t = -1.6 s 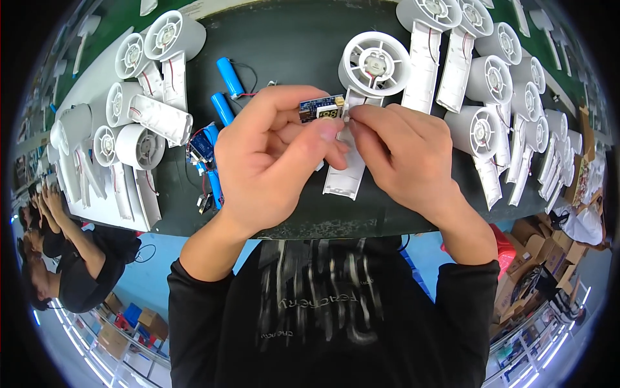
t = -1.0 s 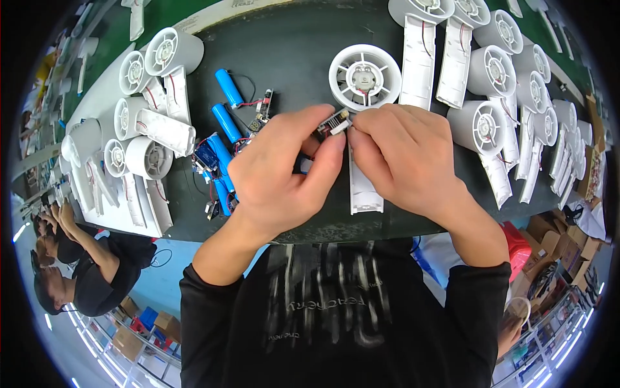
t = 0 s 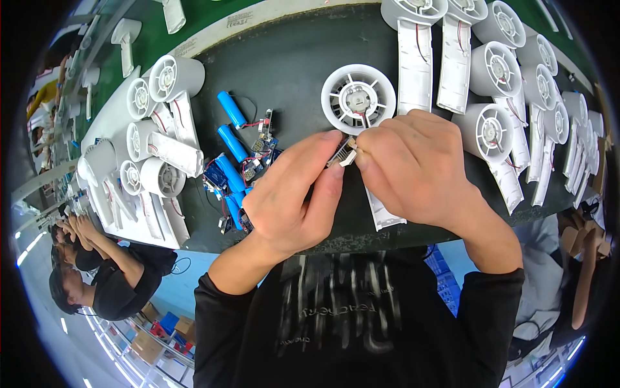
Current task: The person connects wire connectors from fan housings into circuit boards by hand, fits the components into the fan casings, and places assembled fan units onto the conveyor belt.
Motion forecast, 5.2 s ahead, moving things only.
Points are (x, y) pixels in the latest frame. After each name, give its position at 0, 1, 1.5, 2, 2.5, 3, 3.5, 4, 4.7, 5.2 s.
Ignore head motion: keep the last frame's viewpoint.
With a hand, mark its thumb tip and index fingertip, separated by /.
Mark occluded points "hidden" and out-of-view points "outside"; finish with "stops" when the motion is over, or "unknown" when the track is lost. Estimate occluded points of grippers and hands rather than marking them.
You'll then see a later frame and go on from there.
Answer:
white fan housing: (366, 132) (371, 141) (373, 149) (354, 157) (342, 154) (330, 155) (323, 149) (338, 148) (336, 145) (323, 178)
circuit board with blue battery: (342, 153) (353, 169) (315, 165) (302, 181) (338, 187) (337, 192) (334, 183) (338, 177) (339, 179) (324, 153)
left hand: (333, 165)/(331, 139) (332, 172)/(336, 147) (307, 171)/(315, 153) (300, 184)/(304, 163) (323, 194)/(337, 165) (323, 200)/(338, 168) (315, 193)/(333, 160) (324, 187)/(335, 158) (318, 190)/(334, 162) (325, 155)/(330, 132)
right hand: (369, 154)/(370, 145) (367, 172)/(370, 162) (346, 173)/(356, 168) (335, 184)/(340, 177) (358, 184)/(363, 172) (354, 186)/(361, 170) (354, 181)/(361, 166) (361, 184)/(363, 170) (360, 181)/(360, 168) (354, 179)/(374, 168)

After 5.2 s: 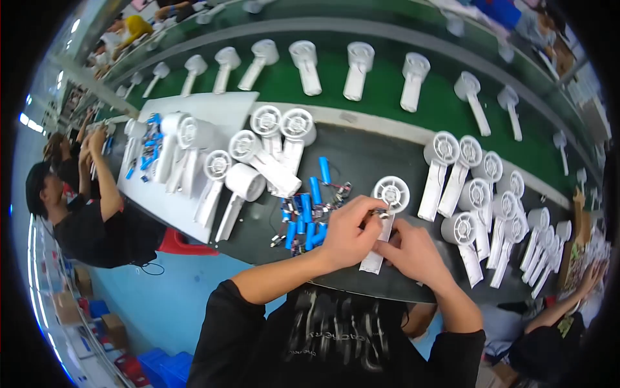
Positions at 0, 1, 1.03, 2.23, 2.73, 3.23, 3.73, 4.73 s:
white fan housing: (386, 218) (440, 67) stops
circuit board with blue battery: (381, 212) (424, 69) stops
white fan housing: (414, 81) (396, 72) (396, 70) (424, 179) stops
white fan housing: (473, 101) (458, 91) (458, 91) (509, 210) (500, 214) stops
white fan housing: (357, 71) (357, 71) (357, 71) (357, 71) (357, 71) (357, 71) (294, 61) (407, 250)
white fan housing: (512, 111) (512, 111) (512, 111) (512, 111) (512, 111) (479, 94) (528, 112) (486, 180)
left hand: (373, 218)/(382, 205) (396, 80)/(382, 59) (397, 81)/(381, 59) (416, 158)/(403, 126) (406, 82)/(393, 71) (383, 77)/(375, 70) (302, 73)/(287, 67) (423, 204)/(416, 187)
right hand: (379, 241)/(391, 240) (449, 78)/(461, 74) (449, 84)/(462, 78) (491, 225)/(509, 215) (529, 200)/(539, 189) (474, 100)/(482, 105) (525, 112)/(522, 112) (420, 284)/(443, 252)

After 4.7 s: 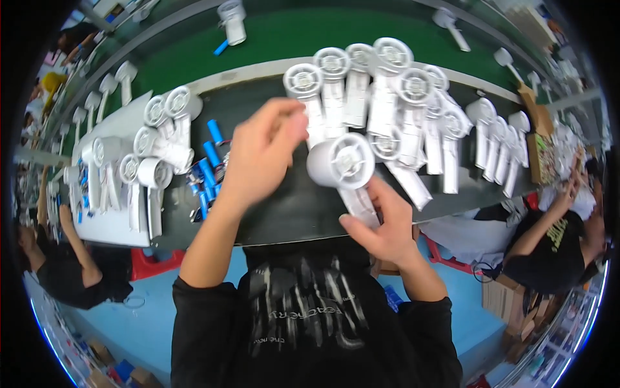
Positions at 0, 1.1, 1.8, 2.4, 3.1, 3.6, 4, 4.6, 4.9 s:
white fan housing: (352, 186) (282, 178) (281, 178) (290, 175) (281, 169) (279, 168) (290, 168) stops
circuit board with blue battery: hidden (238, 147) (260, 126) (257, 147) (295, 169) (277, 167) (288, 181) stops
left hand: (310, 128)/(303, 114) (237, 134)/(234, 122) (257, 139)/(249, 127) (256, 154)/(254, 127) (284, 182)/(295, 157) (279, 181)/(275, 160) (290, 193)/(284, 173) (298, 188)/(288, 168) (293, 186)/(285, 168)
right hand: (349, 216)/(363, 174) (301, 204)/(300, 186) (294, 199)/(296, 188) (302, 194)/(311, 187) (303, 177)/(305, 171) (304, 176)/(303, 169) (304, 176)/(305, 169) (323, 163)/(329, 161) (315, 175)/(312, 166)

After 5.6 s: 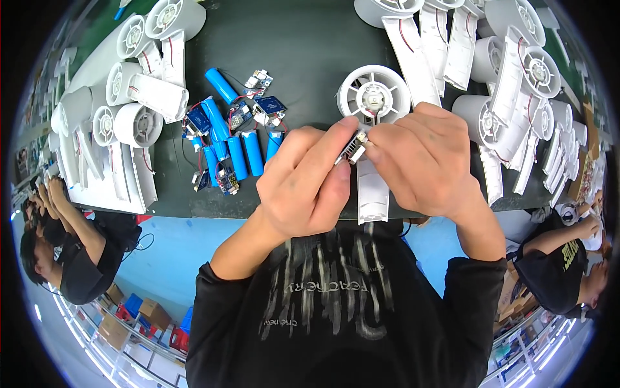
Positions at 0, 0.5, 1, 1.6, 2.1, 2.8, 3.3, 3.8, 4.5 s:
circuit board with blue battery: (353, 147) (353, 144) (362, 144) (366, 150) (369, 148) (370, 148) (346, 140) (359, 145) (358, 147)
left hand: (341, 155)/(346, 119) (336, 156)/(345, 119) (339, 154)/(351, 121) (347, 158)/(357, 124) (346, 155)/(357, 122) (344, 154)/(358, 121) (331, 146)/(340, 113) (339, 153)/(347, 117) (337, 153)/(352, 122)
right hand: (375, 146)/(377, 136) (376, 147)/(380, 138) (381, 153)/(383, 149) (382, 149)/(388, 146) (382, 160)/(384, 151) (382, 162)/(387, 155) (388, 127)/(400, 118) (384, 137)/(387, 127) (379, 143)/(384, 138)

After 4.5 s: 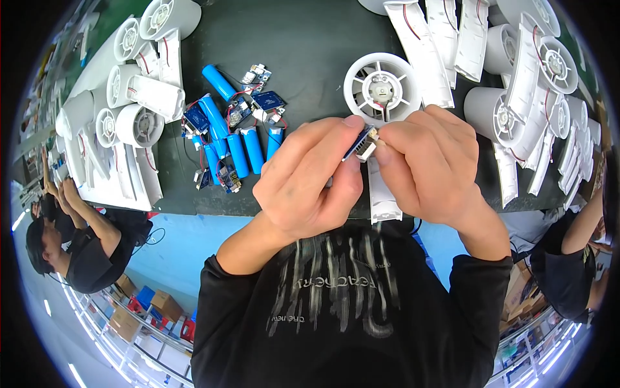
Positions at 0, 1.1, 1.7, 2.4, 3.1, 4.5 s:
white fan housing: (383, 126) (380, 128) (382, 119) (389, 127) (383, 135) (394, 135)
circuit board with blue battery: (361, 144) (346, 134) (364, 133) (374, 155) (372, 164) (370, 154)
left hand: (340, 150)/(353, 117) (337, 149)/(345, 121) (343, 143)/(347, 114) (353, 162)/(366, 128) (352, 167)/(369, 139) (351, 162)/(367, 134)
right hand: (384, 139)/(389, 134) (383, 146)/(393, 134) (389, 135)/(397, 128) (390, 150)/(394, 142) (389, 162)/(395, 152) (398, 157)/(411, 148)

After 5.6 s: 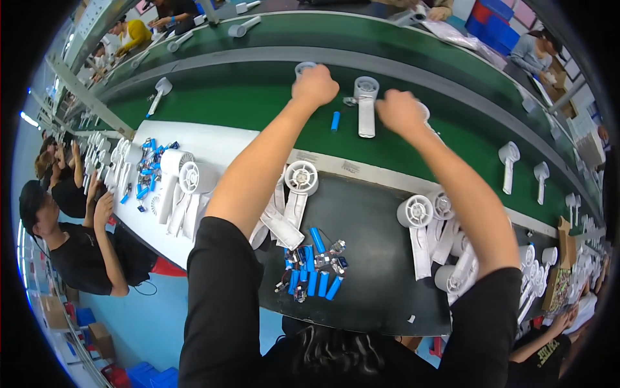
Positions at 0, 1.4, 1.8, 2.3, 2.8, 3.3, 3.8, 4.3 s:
white fan housing: (305, 76) (219, 195) (223, 181) (234, 179) stops
white fan housing: (423, 118) (408, 273) (402, 257) (394, 267) (392, 272) stops
circuit board with blue battery: (338, 246) (338, 246) (338, 246) (338, 246) (338, 246) (349, 244) (362, 240) (376, 276)
left hand: (333, 88)/(326, 84) (222, 220)/(208, 199) (219, 207)/(205, 193) (226, 200)/(209, 185) (223, 200)/(210, 186) (340, 245)/(332, 227) (361, 253)/(360, 238) (378, 284)/(377, 270)
right hand: (385, 107)/(396, 107) (413, 303)/(415, 280) (399, 283)/(413, 271) (390, 302)/(401, 288) (392, 289)/(393, 280) (387, 278)/(389, 275) (387, 275)/(391, 272) (395, 271)/(400, 269)

